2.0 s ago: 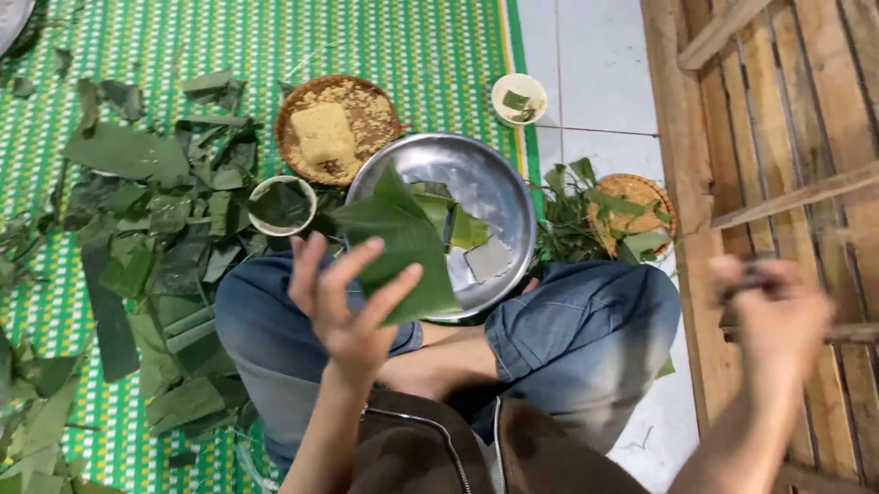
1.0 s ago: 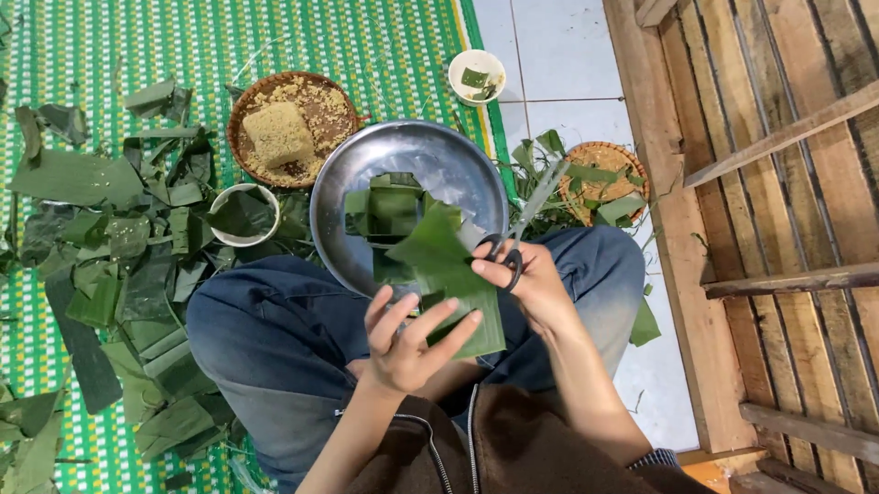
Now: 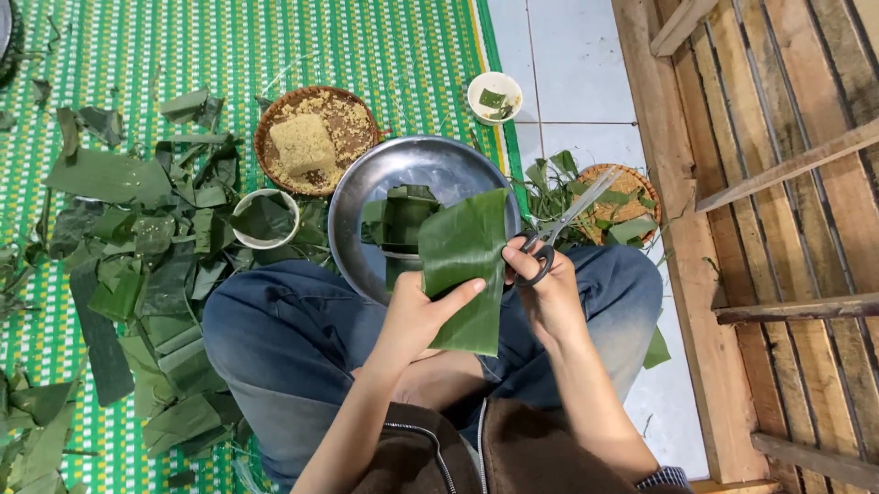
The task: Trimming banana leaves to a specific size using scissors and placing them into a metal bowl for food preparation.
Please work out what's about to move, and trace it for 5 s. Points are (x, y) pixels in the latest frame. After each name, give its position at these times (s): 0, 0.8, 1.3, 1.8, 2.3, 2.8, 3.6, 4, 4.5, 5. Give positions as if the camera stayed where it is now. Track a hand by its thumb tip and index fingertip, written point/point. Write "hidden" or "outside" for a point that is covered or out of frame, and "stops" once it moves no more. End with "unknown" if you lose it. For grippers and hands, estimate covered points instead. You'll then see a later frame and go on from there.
black-handled scissors: (556, 231) (474, 321) (471, 317) (470, 316) (468, 314) (470, 315) (469, 318) (484, 320) (484, 316) (489, 328)
green banana leaf piece: (464, 268) (379, 236) (394, 242) (395, 247) (392, 248) (393, 251) (396, 256) (425, 271) (431, 272) (430, 257)
left hand: (479, 289)/(476, 277) (401, 233)/(388, 226) (415, 243)/(401, 235) (412, 244)/(401, 237) (411, 245)/(400, 238) (412, 244)/(399, 240) (416, 248)/(403, 246) (447, 260)/(440, 265) (450, 260)/(443, 263) (448, 276)/(439, 264)
right hand: (505, 251)/(506, 249) (459, 352)/(485, 372) (458, 346)/(485, 372) (459, 345)/(484, 372) (459, 344)/(483, 372) (460, 341)/(485, 370) (458, 343)/(486, 374) (465, 331)/(484, 362) (470, 325)/(490, 354) (469, 338)/(484, 355)

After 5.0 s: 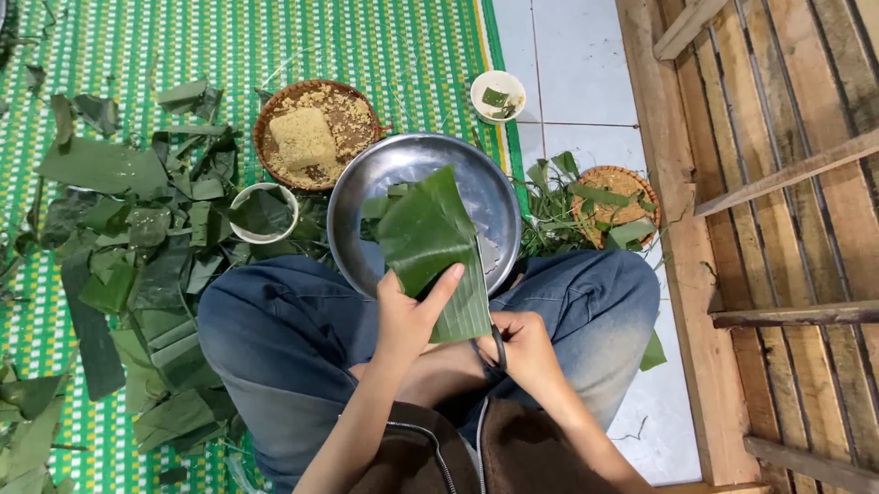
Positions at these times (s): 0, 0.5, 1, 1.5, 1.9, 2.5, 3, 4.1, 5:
black-handled scissors: (493, 327) (499, 325) (498, 320) (513, 316) (516, 316) (537, 289) (585, 258) (485, 309) (529, 277)
green banana leaf piece: (437, 254) (448, 264) (449, 262) (474, 281) (479, 284) (495, 304) (496, 312) (472, 254) (422, 237)
left hand: (454, 274)/(446, 261) (465, 287)/(456, 266) (465, 289)/(459, 268) (488, 311)/(485, 292) (493, 314)/(490, 296) (501, 329)/(501, 306) (504, 335)/(504, 307) (462, 273)/(468, 258) (418, 257)/(421, 237)
right hand: (473, 336)/(488, 354) (470, 324)/(480, 342) (473, 320)/(487, 344) (484, 312)/(490, 331) (487, 311)/(489, 326) (502, 303)/(504, 312) (591, 241)/(562, 292) (459, 320)/(475, 287) (497, 296)/(494, 300)

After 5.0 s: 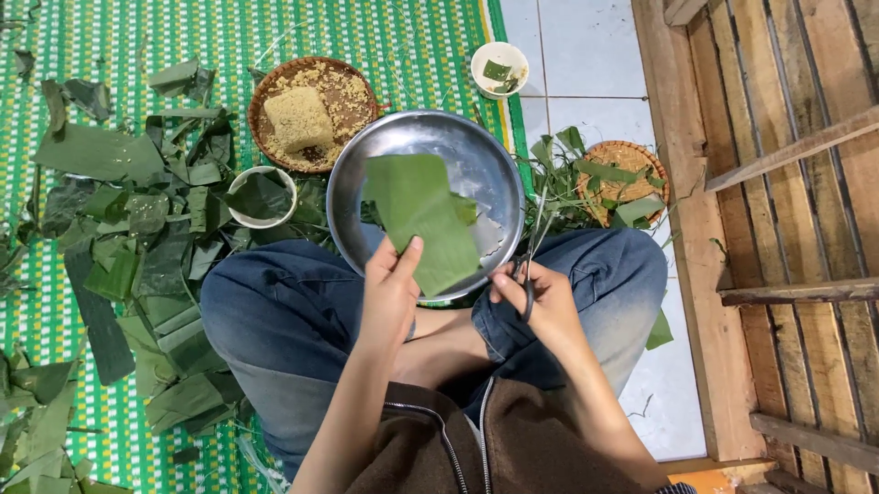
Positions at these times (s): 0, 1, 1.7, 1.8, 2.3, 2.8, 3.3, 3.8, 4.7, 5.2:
black-handled scissors: (530, 258) (466, 302) (480, 290) (476, 289) (474, 287) (479, 283) stops
green banana leaf piece: (420, 220) (355, 205) (368, 218) (369, 220) (357, 222) (390, 226) (403, 226) (404, 228) (400, 227) (392, 230)
left hand: (416, 240)/(420, 219) (356, 223)/(361, 209) (402, 233)/(383, 219) (403, 235)/(386, 222) (393, 233)/(378, 222) (418, 244)/(428, 241) (433, 243)/(430, 242) (434, 242)/(430, 239) (431, 244)/(428, 241) (441, 240)/(436, 234)
right hand: (497, 278)/(495, 282) (453, 325)/(469, 346) (465, 306)/(477, 336) (463, 310)/(478, 340) (461, 315)/(476, 344) (466, 307)/(481, 342) (470, 304)/(480, 335) stops

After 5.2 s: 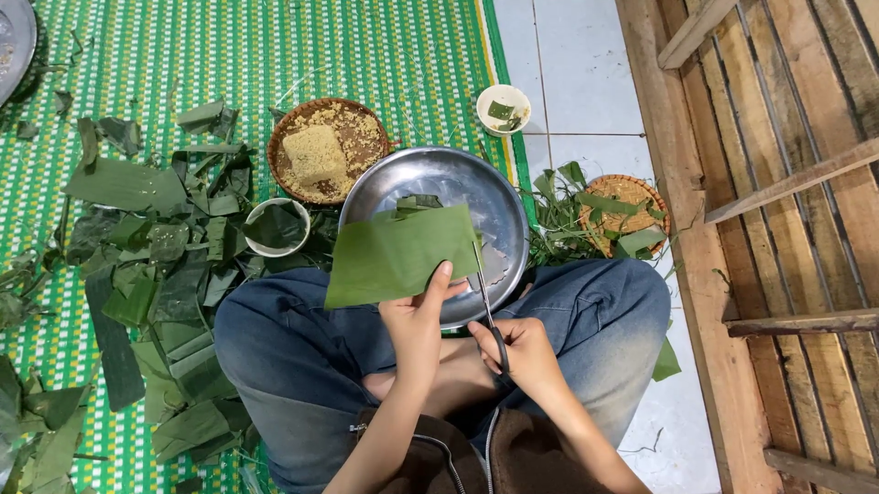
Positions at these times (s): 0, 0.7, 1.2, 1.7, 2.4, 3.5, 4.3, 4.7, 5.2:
black-handled scissors: (486, 305) (501, 306) (498, 305) (519, 297) (579, 278) (547, 289) (529, 288) (572, 272) (564, 280)
green banana leaf piece: (402, 255) (443, 262) (439, 259) (465, 269) (516, 246) (476, 263) (493, 298) (482, 284) (482, 290)
left hand: (449, 265)/(444, 260) (471, 280)/(473, 295) (470, 276)/(472, 294) (491, 291)/(488, 305) (544, 282)/(541, 299) (456, 258)/(460, 241) (476, 273)/(500, 244) (481, 289)/(477, 275) (490, 289)/(487, 297)
right hand: (474, 327)/(487, 359) (484, 317)/(489, 348) (481, 315)/(489, 347) (495, 309)/(497, 341) (543, 290)/(544, 320) (508, 317)/(515, 316) (505, 317)/(505, 320) (536, 285)/(523, 279) (519, 291)/(517, 311)

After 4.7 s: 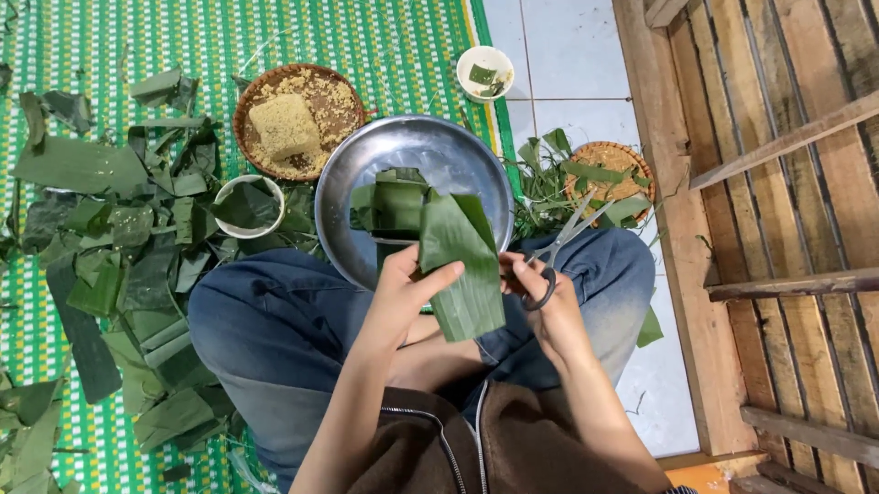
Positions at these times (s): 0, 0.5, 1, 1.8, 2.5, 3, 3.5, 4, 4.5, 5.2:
black-handled scissors: (554, 248) (545, 257) (462, 310) (462, 303) (474, 301) (483, 307) (490, 305) (497, 298) (586, 240) (585, 254)
green banana leaf piece: (461, 265) (462, 271) (396, 247) (396, 246) (422, 253) (438, 260) (453, 268) (460, 275) (458, 275) (487, 285)
left hand: (460, 271)/(456, 255) (470, 270)/(467, 279) (396, 240)/(400, 250) (401, 242)/(399, 252) (426, 249)/(424, 266) (451, 260)/(446, 255) (463, 274)/(461, 262) (465, 278)/(465, 266) (461, 271)/(466, 274) (463, 317)/(445, 317)
right hand: (517, 263)/(503, 257) (500, 270)/(498, 291) (446, 340)/(465, 354) (451, 328)/(464, 347) (462, 323)/(479, 342) (459, 312)/(481, 332) (468, 298)/(487, 322) (471, 297)/(489, 322) (621, 229)/(546, 223) (536, 258)/(548, 276)

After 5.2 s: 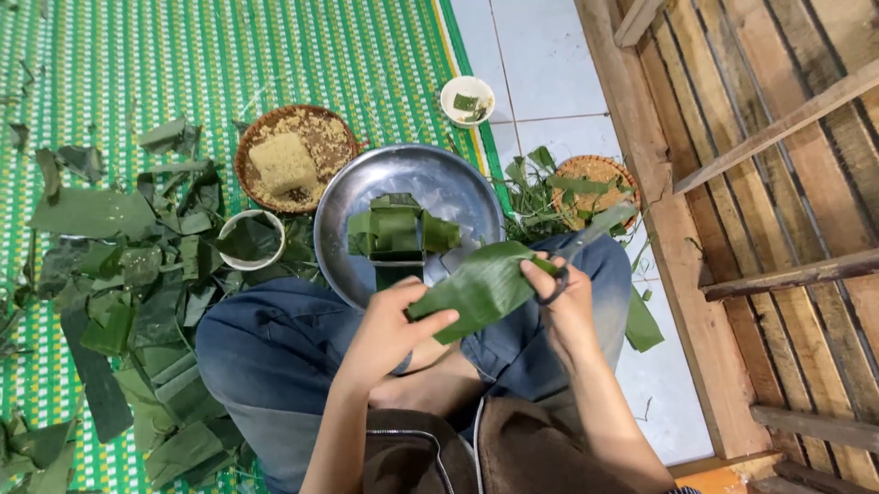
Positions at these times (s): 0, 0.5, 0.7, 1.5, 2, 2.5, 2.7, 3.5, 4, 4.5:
black-handled scissors: (569, 255) (547, 271) (596, 269) (552, 294) (521, 279) (475, 274) (473, 275) (477, 302) (484, 313) (480, 315)
green banana leaf piece: (477, 290) (474, 299) (512, 292) (374, 252) (413, 219) (420, 220) (418, 219) (422, 203) (437, 215) (434, 224)
left hand: (454, 321)/(438, 322) (476, 342)/(494, 336) (428, 307)/(405, 271) (365, 266)/(357, 259) (413, 225)/(397, 223) (415, 238)/(399, 237) (416, 236)/(399, 234) (419, 242)/(414, 237) (444, 264)/(431, 246) (439, 272)/(428, 245)
right hand: (523, 262)/(535, 278) (500, 295)/(507, 307) (539, 294)/(546, 294) (530, 304)/(511, 321) (501, 293)/(488, 313) (462, 284)/(456, 308) (462, 288)/(459, 311) (464, 323)/(475, 347) (471, 333)/(482, 361) (469, 342)/(479, 369)

